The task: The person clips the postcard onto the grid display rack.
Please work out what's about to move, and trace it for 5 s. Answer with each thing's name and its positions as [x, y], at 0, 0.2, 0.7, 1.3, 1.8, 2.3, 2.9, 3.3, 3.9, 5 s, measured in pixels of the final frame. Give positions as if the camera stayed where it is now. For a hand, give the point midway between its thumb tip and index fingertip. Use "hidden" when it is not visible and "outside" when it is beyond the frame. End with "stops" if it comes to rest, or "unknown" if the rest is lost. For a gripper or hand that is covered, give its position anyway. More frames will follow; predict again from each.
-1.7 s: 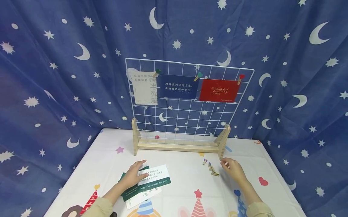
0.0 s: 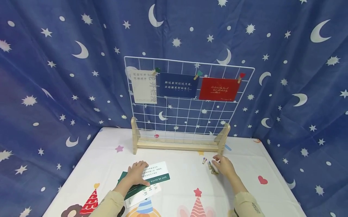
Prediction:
white postcard with green stripe: [153, 174] [152, 174] [151, 173] [151, 171] [151, 172] [155, 174] [157, 174] [156, 175] [154, 176] [146, 160]
left hand: [149, 175] [148, 173] [146, 173] [147, 171] [147, 169] [149, 169] [150, 171] [147, 170] [145, 173] [136, 163]
right hand: [213, 160] [211, 159] [209, 160] [211, 162] [210, 164] [209, 165] [210, 164] [211, 160] [210, 159] [203, 165]

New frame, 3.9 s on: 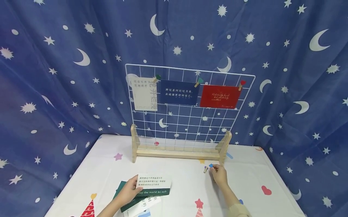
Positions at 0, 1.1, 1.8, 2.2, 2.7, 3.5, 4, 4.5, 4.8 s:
white postcard with green stripe: [153, 185] [146, 168] [146, 166] [149, 159] [151, 152] [151, 142] [151, 134] [149, 128] [148, 125]
wooden clip with blue heart: [212, 166] [206, 173] [201, 175] [198, 173] [194, 171] [189, 161] [182, 149] [178, 138] [175, 130]
left hand: [144, 182] [135, 171] [136, 167] [138, 161] [140, 153] [140, 143] [139, 135] [137, 129] [136, 126]
right hand: [211, 167] [204, 174] [201, 176] [197, 173] [194, 171] [189, 160] [183, 149] [179, 137] [176, 129]

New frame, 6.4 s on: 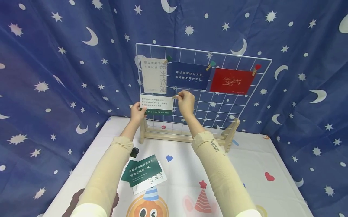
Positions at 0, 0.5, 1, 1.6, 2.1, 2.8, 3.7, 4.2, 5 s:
left hand: [145, 105] [144, 104] [142, 104] [141, 102] [141, 102] [142, 104] [145, 112] [142, 120] [148, 135]
right hand: [176, 95] [175, 95] [175, 95] [175, 96] [177, 97] [182, 103] [186, 112] [193, 118] [201, 129]

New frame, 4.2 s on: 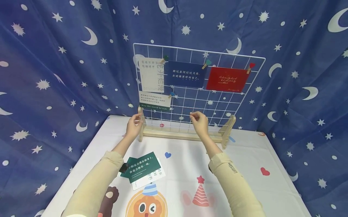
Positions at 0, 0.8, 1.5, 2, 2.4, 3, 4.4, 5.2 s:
left hand: [141, 118] [146, 132] [140, 145] [138, 154] [138, 160] [136, 170] [133, 167] [139, 162]
right hand: [190, 115] [198, 126] [200, 137] [210, 146] [218, 152] [225, 156] [225, 160] [220, 158]

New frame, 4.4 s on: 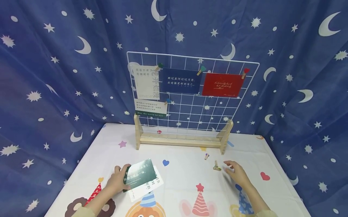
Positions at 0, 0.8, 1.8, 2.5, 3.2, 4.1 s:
dark green postcard: [140, 174] [144, 172] [151, 165] [155, 160] [161, 160] [159, 159]
left hand: [130, 176] [136, 170] [140, 164] [145, 163] [152, 164] [149, 163]
right hand: [224, 166] [219, 164] [213, 156] [208, 153] [210, 154] [209, 156]

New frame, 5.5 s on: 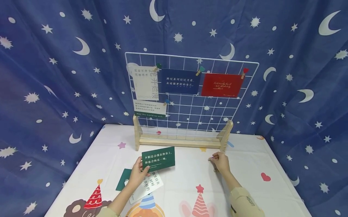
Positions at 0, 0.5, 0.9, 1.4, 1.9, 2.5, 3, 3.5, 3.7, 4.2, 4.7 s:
dark green postcard: [158, 159] [159, 157] [160, 156] [160, 153] [163, 150] [165, 146] [169, 141] [175, 131] [177, 129] [180, 125] [183, 122]
wooden clip with purple heart: [211, 159] [212, 158] [212, 158] [212, 160] [214, 159] [213, 159] [211, 153] [206, 143] [206, 138] [205, 127] [207, 117]
left hand: [148, 162] [150, 161] [150, 159] [150, 156] [153, 153] [153, 148] [158, 143] [164, 135] [166, 132] [168, 128] [170, 124]
right hand: [212, 158] [212, 158] [212, 159] [213, 159] [215, 159] [214, 159] [213, 152] [207, 143] [207, 138] [207, 127] [209, 115]

